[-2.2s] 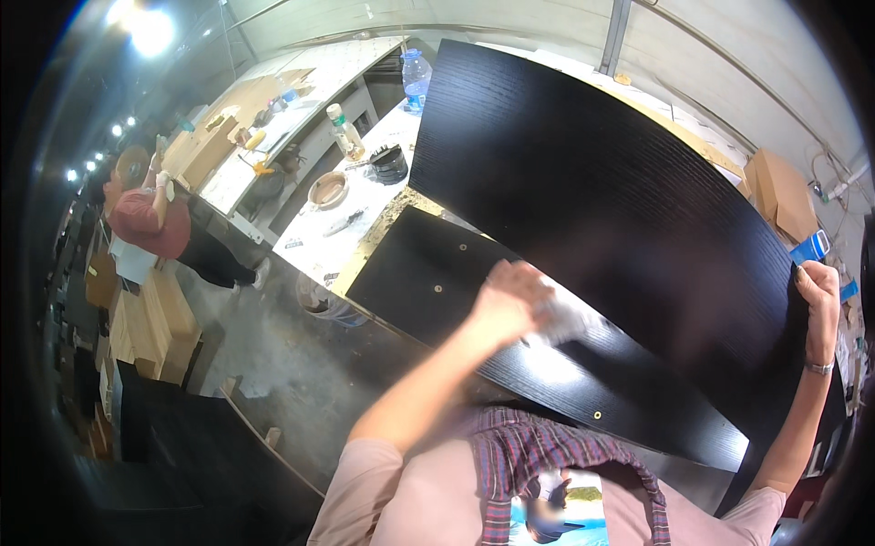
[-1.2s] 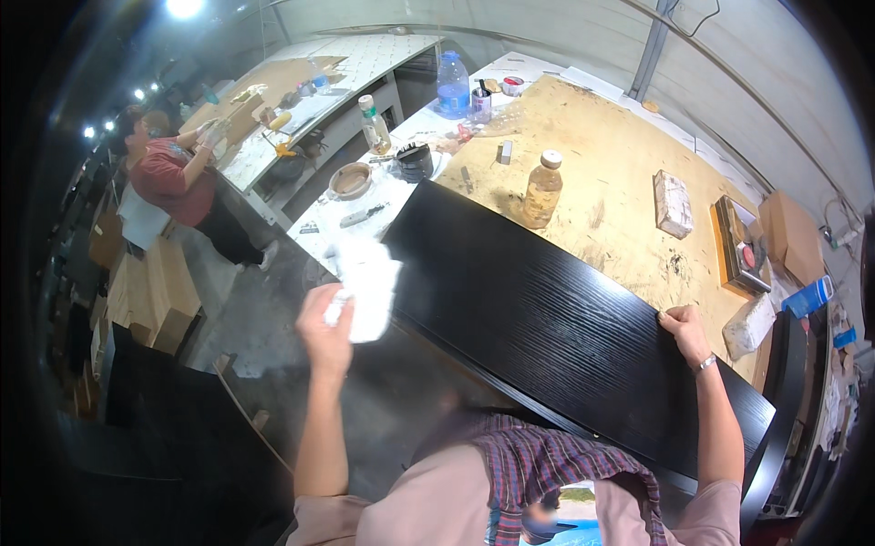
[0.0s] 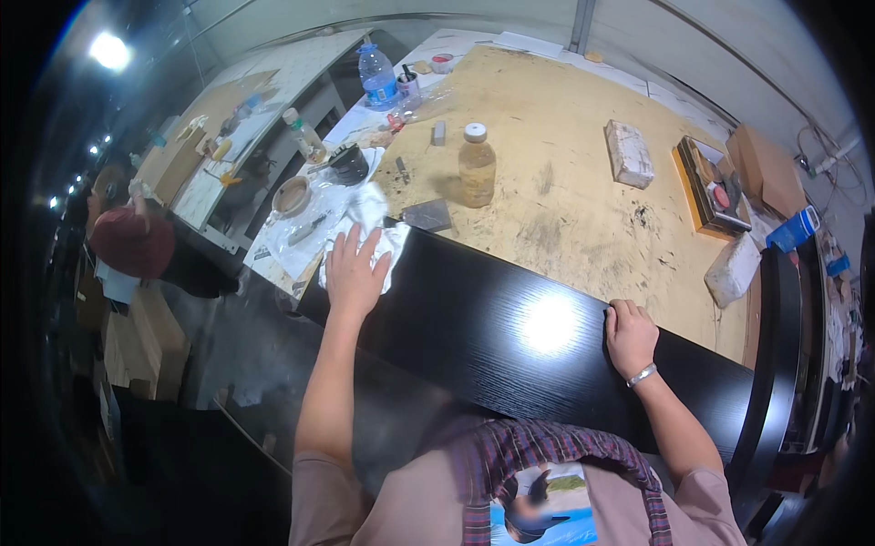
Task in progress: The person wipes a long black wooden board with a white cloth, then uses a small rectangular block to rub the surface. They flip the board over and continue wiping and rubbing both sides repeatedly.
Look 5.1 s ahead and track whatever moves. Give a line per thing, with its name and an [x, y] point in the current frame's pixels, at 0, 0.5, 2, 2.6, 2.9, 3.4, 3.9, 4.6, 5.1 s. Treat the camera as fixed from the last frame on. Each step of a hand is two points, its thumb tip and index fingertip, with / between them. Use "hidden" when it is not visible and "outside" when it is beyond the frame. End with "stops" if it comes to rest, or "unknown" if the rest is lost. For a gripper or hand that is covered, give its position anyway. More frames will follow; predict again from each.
white cloth: [366, 246] [313, 277] [472, 293] [471, 287] [472, 288] [472, 292] [468, 290] [469, 289] [435, 297]
small gray and black sanding block: [301, 233] hidden [319, 234] [327, 267] [330, 297] [342, 280] [366, 244] [306, 327] [318, 295]
left hand: [404, 261]/[395, 236] [335, 300]/[328, 279] [307, 241]/[303, 228] [305, 269]/[310, 253] [310, 295]/[315, 279] [320, 275]/[328, 264] [338, 243]/[347, 230] [290, 329]/[296, 312] [302, 306]/[300, 291]
right hand: [609, 311]/[614, 309] [613, 307]/[614, 309] [442, 320]/[466, 303] [452, 309]/[462, 274] [454, 310]/[467, 279] [457, 316]/[469, 286] [452, 314]/[463, 280] [454, 309]/[465, 280] [424, 311]/[432, 290]

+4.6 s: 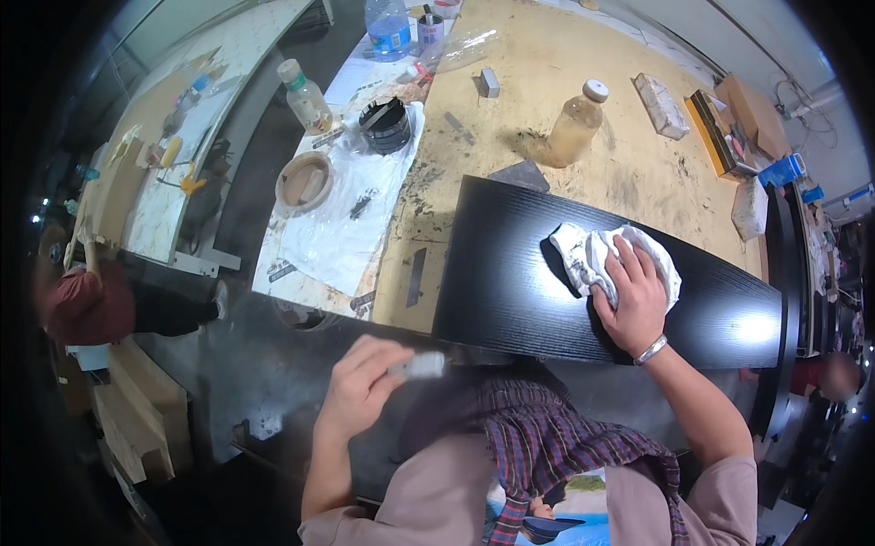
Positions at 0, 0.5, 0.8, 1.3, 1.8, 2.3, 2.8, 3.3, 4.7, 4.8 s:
white cloth: [615, 265] [589, 282] [596, 275] [618, 291] [644, 286] [413, 332] [383, 343] [343, 316] [662, 259] [673, 254]
small gray and black sanding block: [421, 366] [423, 320] [516, 365] [543, 361] [686, 279] [683, 262] [516, 178] [569, 199] [759, 271] [733, 260]
left hand: [401, 378]/[409, 354] [420, 343]/[410, 323] [513, 380]/[506, 369] [543, 383]/[533, 362] [637, 308]/[631, 271] [442, 334]/[417, 305] [384, 348]/[371, 327] [341, 316]/[338, 302] [664, 262]/[662, 238] [680, 260]/[677, 230]
right hand: [599, 288]/[609, 256] [581, 300]/[581, 274] [591, 297]/[591, 271] [635, 290]/[634, 266] [703, 292]/[669, 275] [690, 268]/[679, 261] [521, 194]/[524, 184] [568, 207]/[575, 200] [759, 272]/[757, 277] [735, 268]/[736, 269]

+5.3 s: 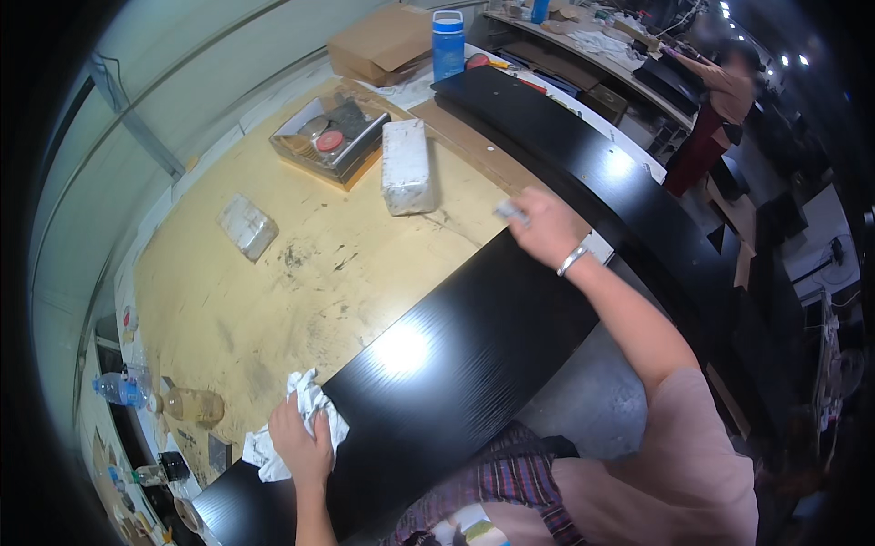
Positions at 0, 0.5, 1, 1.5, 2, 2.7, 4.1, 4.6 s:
white cloth: [297, 426] [304, 414] [303, 417] [303, 419] [301, 414] [299, 409] [390, 325] [535, 264]
small gray and black sanding block: [513, 213] [513, 214] [522, 205] [593, 257] [608, 281] [631, 292] [655, 318] [676, 359]
left hand: [318, 416]/[293, 394] [332, 401]/[303, 381] [326, 404]/[299, 384] [325, 408]/[299, 387] [315, 404]/[295, 383] [308, 397]/[288, 378] [412, 321]/[410, 288] [561, 264]/[560, 226]
right hand: [510, 221]/[510, 213] [511, 221]/[512, 209] [522, 209]/[523, 202] [595, 264]/[584, 254] [605, 284]/[601, 275] [627, 299]/[631, 281] [649, 325]/[657, 312] [672, 362]/[681, 350]

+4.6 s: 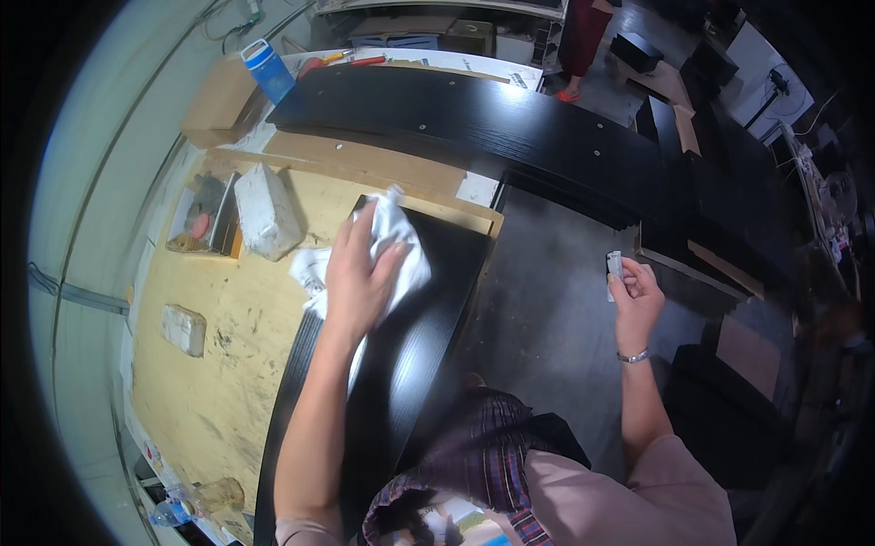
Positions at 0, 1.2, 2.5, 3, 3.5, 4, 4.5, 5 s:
white cloth: [369, 259] [275, 408] [255, 525] [256, 532] outside outside outside [365, 525]
small gray and black sanding block: [614, 273] [499, 239] outside outside outside outside outside outside
left hand: [398, 243]/[379, 206] [267, 415]/[259, 400] [251, 529]/[239, 518] [256, 529]/[245, 519] outside/[261, 544] outside outside outside
right hand: [611, 278]/[616, 260] [500, 243]/[498, 228] outside outside outside outside outside [403, 521]/[376, 509]

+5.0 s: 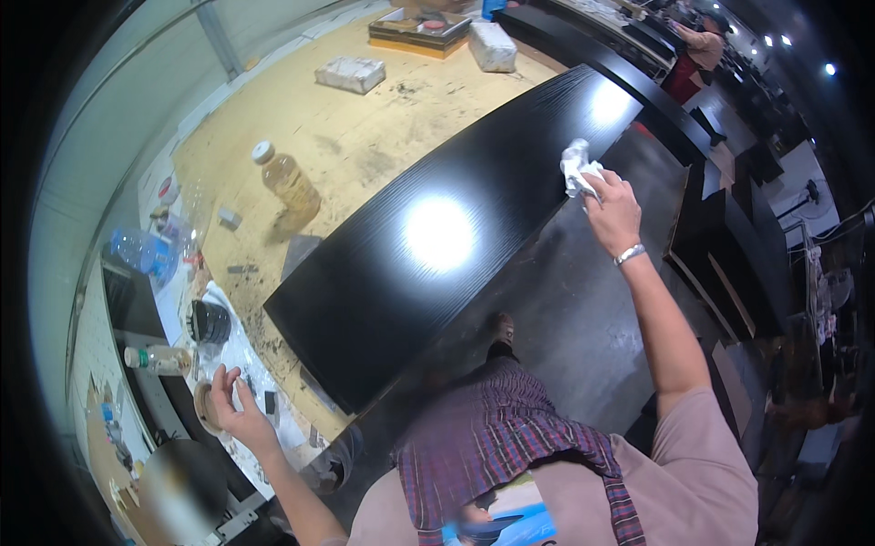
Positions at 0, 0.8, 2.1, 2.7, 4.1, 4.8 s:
white cloth: [580, 169] [517, 145] [412, 167] [401, 182] [371, 267] [388, 279]
white-capped bottle of amber liquid: [286, 184] [286, 184] [286, 184] [286, 184] [319, 138] [280, 184]
left hand: [238, 381]/[222, 365] [516, 173]/[500, 152] [303, 280]/[310, 272] [445, 244]/[349, 206] [313, 243]/[299, 227] [305, 289]/[290, 274]
right hand: [587, 202]/[576, 177] [518, 125]/[494, 150] [456, 72]/[452, 93] [433, 207]/[441, 217] [313, 209]/[309, 199] [255, 196]/[264, 184]

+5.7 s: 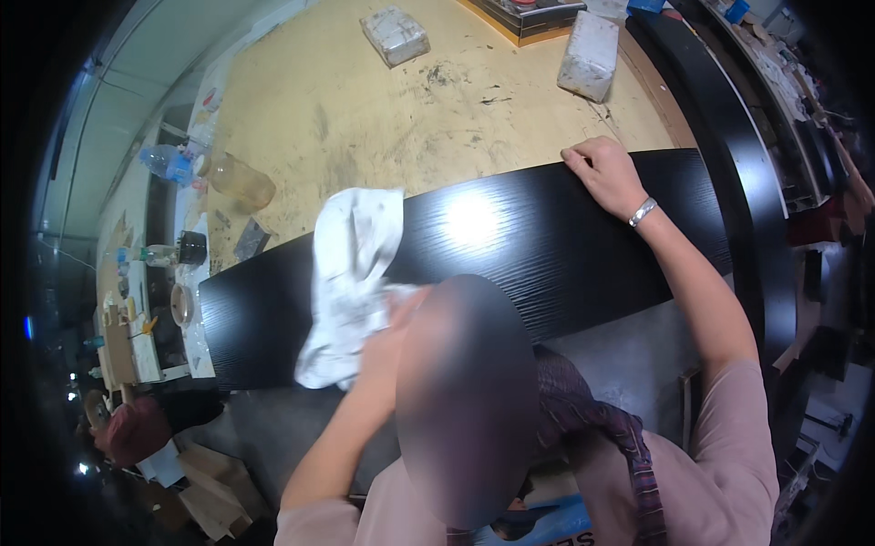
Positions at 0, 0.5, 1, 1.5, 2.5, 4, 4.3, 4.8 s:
white cloth: [353, 287] [386, 235] [492, 198] [602, 220] [596, 144] [216, 298] [426, 265] [224, 393]
left hand: [417, 339]/[450, 303] [462, 301]/[467, 246] [561, 278]/[582, 231] [638, 310]/[677, 290] [659, 185]/[671, 160] [260, 297]/[262, 296] [525, 309]/[540, 272] [228, 339]/[218, 331]
right hand: [562, 149]/[572, 155] [573, 142]/[577, 160] [708, 175]/[703, 184] [711, 167]/[696, 196] [702, 172]/[689, 194] [695, 184]/[699, 183] [697, 183]/[702, 178] [706, 171]/[702, 185]

